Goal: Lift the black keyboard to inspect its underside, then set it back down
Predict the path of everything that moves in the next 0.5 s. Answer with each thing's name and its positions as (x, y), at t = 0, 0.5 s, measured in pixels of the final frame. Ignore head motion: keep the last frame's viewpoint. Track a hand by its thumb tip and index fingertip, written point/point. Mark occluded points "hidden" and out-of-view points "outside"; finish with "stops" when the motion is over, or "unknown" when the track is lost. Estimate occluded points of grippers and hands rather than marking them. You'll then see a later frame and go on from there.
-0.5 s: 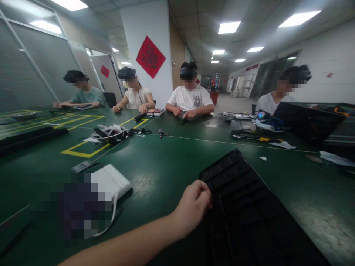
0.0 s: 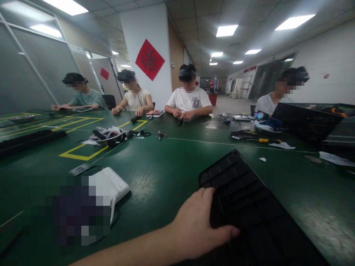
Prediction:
black keyboard with ribbed underside: (255, 218) (209, 184)
left hand: (236, 238)/(220, 191) (195, 190)/(192, 169)

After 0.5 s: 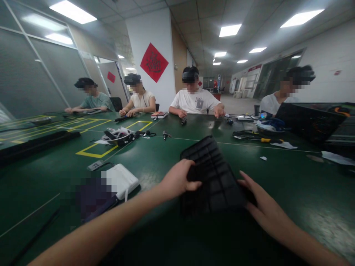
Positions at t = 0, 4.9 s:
black keyboard with ribbed underside: (211, 179) (225, 206)
left hand: (198, 184)/(195, 165) (198, 188)/(198, 191)

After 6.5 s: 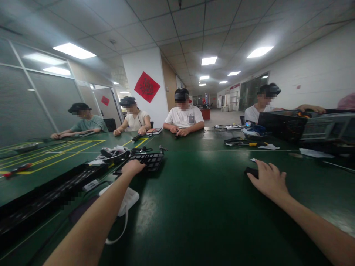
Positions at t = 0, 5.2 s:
black keyboard with ribbed underside: (143, 162) (216, 190)
left hand: (146, 164)/(140, 166) (204, 192)/(197, 185)
right hand: (250, 172)/(256, 161) (225, 196)/(221, 184)

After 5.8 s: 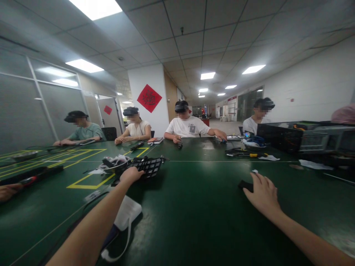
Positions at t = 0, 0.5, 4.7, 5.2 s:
black keyboard with ribbed underside: (144, 168) (157, 168) (232, 213) (232, 212)
left hand: (145, 172)/(138, 175) (158, 172)/(153, 174) (200, 192)/(200, 196) (221, 223)/(211, 196)
right hand: (246, 187)/(251, 174) (246, 190)/(246, 181) unknown

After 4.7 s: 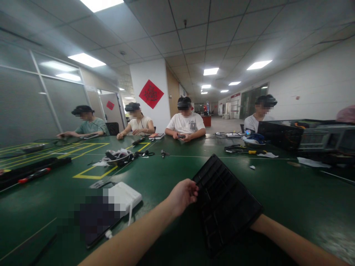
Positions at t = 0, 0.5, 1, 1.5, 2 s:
black keyboard with ribbed underside: (225, 203) (225, 202) (203, 178) (143, 162) (142, 168)
small black rectangular block: hidden hidden (232, 186) (247, 179) (246, 180)
left hand: (197, 184)/(196, 187) (215, 211)/(207, 188) (196, 184)/(188, 176) (147, 166)/(138, 169) (145, 168)/(140, 169)

